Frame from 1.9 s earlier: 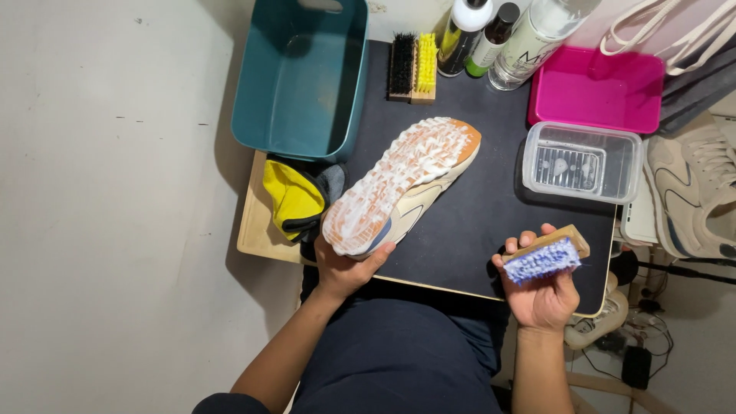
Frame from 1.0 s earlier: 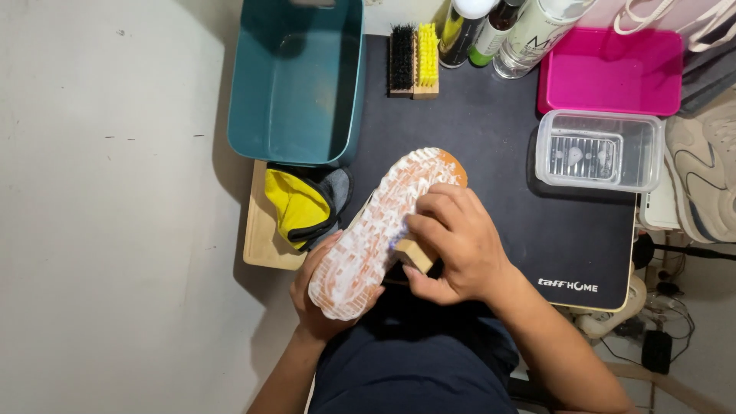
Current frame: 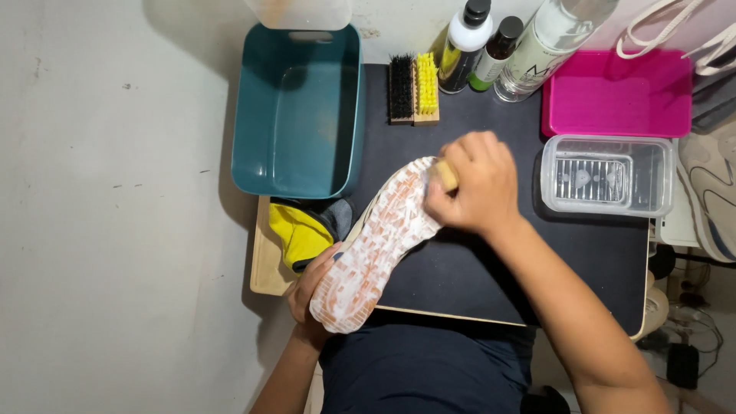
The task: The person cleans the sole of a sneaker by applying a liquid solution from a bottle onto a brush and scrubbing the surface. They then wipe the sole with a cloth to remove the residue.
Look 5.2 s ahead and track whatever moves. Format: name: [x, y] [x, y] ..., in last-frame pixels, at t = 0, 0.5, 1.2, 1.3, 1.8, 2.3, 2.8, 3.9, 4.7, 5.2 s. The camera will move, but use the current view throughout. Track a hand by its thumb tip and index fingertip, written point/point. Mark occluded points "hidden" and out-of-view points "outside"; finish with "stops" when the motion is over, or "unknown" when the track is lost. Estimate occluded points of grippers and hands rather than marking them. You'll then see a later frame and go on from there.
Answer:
wooden brush with blue bristles: [446, 175] [442, 152] [394, 268] [432, 185] [452, 207] [409, 269] [418, 201] [406, 290] [395, 279] [395, 263]
left hand: [356, 289]/[329, 264] [359, 292]/[336, 270] [369, 301]/[332, 271] [370, 298]/[333, 268] [366, 299]/[335, 265] [361, 302]/[336, 265] [358, 304]/[336, 263] [347, 309]/[337, 261] [338, 313]/[337, 261] [364, 286]/[332, 264]
right hand: [435, 181]/[448, 164] [436, 159]/[450, 148] [384, 292]/[391, 256] [417, 194]/[434, 172] [435, 217]/[445, 196] [397, 278]/[405, 253] [402, 209]/[418, 192] [390, 298]/[404, 271] [377, 286]/[393, 262] [375, 274]/[393, 247]

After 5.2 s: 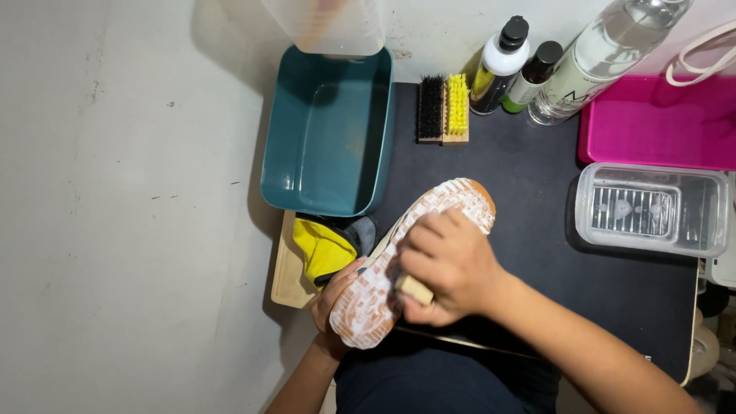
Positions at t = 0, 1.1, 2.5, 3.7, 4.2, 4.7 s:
beige sneaker with orange sole: [400, 255] [402, 261] [408, 252] [402, 267] [392, 276] [399, 271]
wooden brush with blue bristles: [416, 286] [433, 187] [389, 323] [432, 265] [415, 243] [436, 207]
left hand: [384, 305]/[353, 280] [374, 301]/[352, 277] [364, 308]/[357, 282] [363, 326]/[363, 281] [374, 314]/[353, 286] [375, 308]/[354, 282]
right hand: [396, 296]/[415, 269] [413, 192]/[442, 182] [372, 330]/[398, 303] [414, 273]/[433, 243] [397, 237]/[432, 230] [422, 200]/[452, 197]

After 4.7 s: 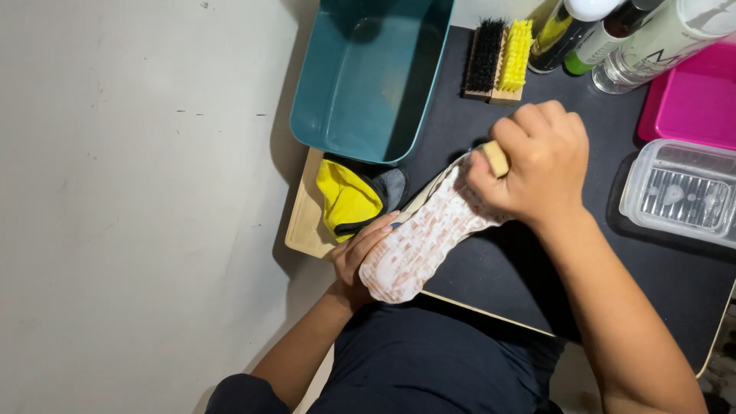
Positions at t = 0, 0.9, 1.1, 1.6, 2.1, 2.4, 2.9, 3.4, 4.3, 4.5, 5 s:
beige sneaker with orange sole: [439, 224] [444, 217] [454, 222] [481, 220] [510, 228] [492, 230] [492, 230] [492, 230] [443, 189] [444, 187] [461, 199]
wooden brush with blue bristles: [493, 159] [480, 228] [562, 177] [633, 276] [622, 285] [636, 282] stops
yellow and gray cloth: [355, 199] [355, 199] [355, 199] [355, 199] [355, 199] [355, 199] [350, 205] [384, 342] hidden hidden [608, 210]
left hand: [406, 261]/[387, 232] [394, 272]/[395, 230] [399, 276]/[398, 232] [457, 282]/[414, 230] [486, 312]/[442, 241] [451, 325]/[407, 253] [335, 234]/[337, 218] [359, 398]/[348, 372] [394, 224]/[352, 188] [408, 233]/[359, 188] [432, 263]/[363, 184]
right hand: [476, 151]/[509, 152] [453, 237]/[483, 212] [559, 153]/[554, 164] [573, 288]/[609, 245] [605, 292]/[628, 268] [601, 288]/[664, 266] [538, 343]/[560, 325] outside/[411, 344] unknown

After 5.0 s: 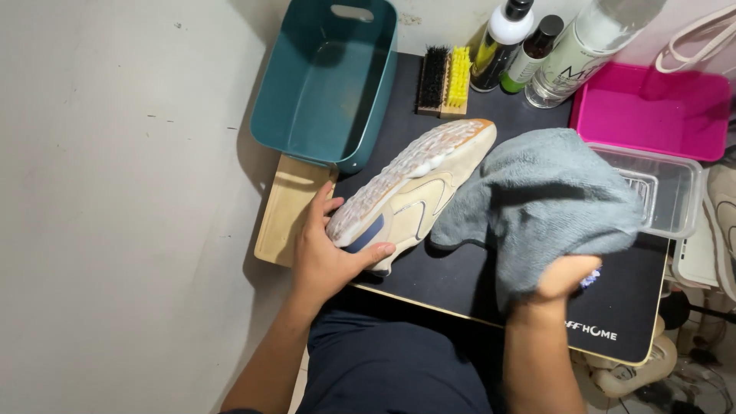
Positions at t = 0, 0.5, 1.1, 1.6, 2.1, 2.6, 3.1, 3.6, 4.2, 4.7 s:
beige sneaker with orange sole: [412, 192] [414, 194] [423, 199] [425, 206] [415, 211] [428, 206] [428, 213] stops
yellow and gray cloth: [543, 201] [462, 199] [510, 191] [482, 148] [479, 165] [491, 214] [485, 189] [498, 225] [484, 192] [500, 231]
left hand: [390, 253]/[326, 185] [414, 261]/[336, 203] [416, 264]/[342, 214] [426, 263]/[351, 211] [406, 263]/[358, 199] [405, 261]/[370, 213] [399, 261]/[378, 218] [391, 263]/[373, 214] [381, 262]/[372, 216] [379, 257]/[373, 218]
right hand: [456, 262]/[491, 247] [446, 184]/[462, 183] [500, 175]/[513, 159] [475, 172]/[471, 170] [443, 171]/[455, 162] [457, 223]/[452, 214] [445, 187]/[441, 185] [464, 231]/[460, 222] [441, 190]/[437, 180] [467, 230]/[464, 219]

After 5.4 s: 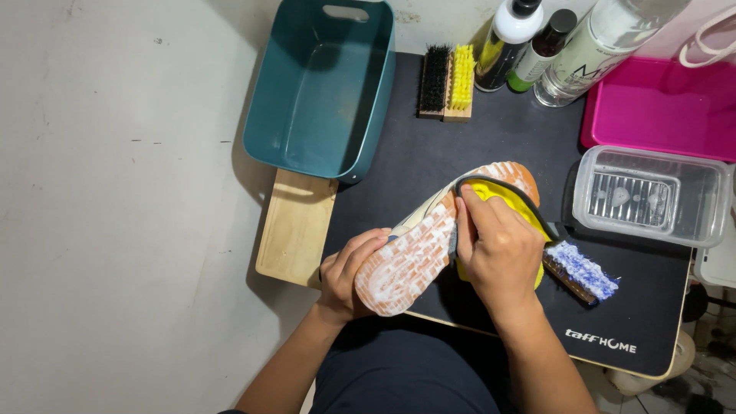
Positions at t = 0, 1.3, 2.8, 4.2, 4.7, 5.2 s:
yellow and gray cloth: [506, 210] [510, 224] [513, 248] [501, 250] [513, 238] [509, 237]
right hand: [464, 198]/[464, 194] [467, 210]/[468, 208] [481, 246]/[477, 237] [471, 259]/[467, 248] [449, 211]/[455, 209] [434, 217]/[428, 216]

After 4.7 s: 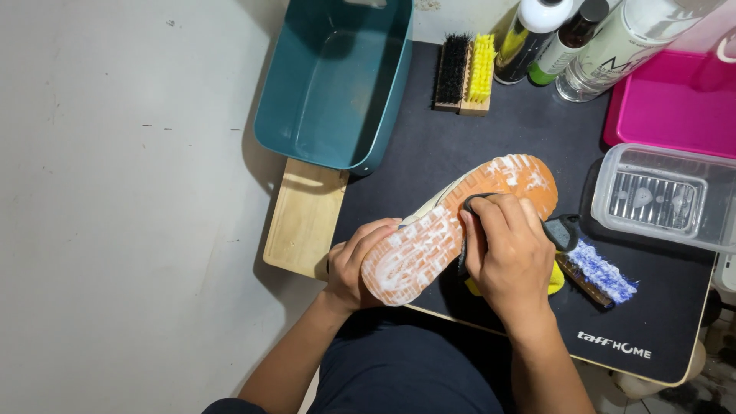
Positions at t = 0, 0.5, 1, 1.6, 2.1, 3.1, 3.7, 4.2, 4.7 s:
yellow and gray cloth: [531, 239] [528, 238] [519, 252] [533, 244] [529, 235] [506, 233] [503, 245] [508, 239] [496, 252]
left hand: [412, 279]/[394, 229] [413, 278]/[394, 228] [400, 278]/[389, 230] [413, 278]/[397, 230] [411, 273]/[396, 230] [411, 272]/[396, 231] [412, 275]/[397, 231] [411, 275]/[396, 231] [395, 274]/[390, 232]
right hand: [465, 209]/[472, 208] [449, 216]/[443, 214] [457, 250]/[456, 244] [465, 212]/[464, 209] [454, 216]/[451, 222] [497, 231]/[482, 230] [494, 234]/[476, 243] [435, 225]/[437, 213] [424, 257]/[428, 251]

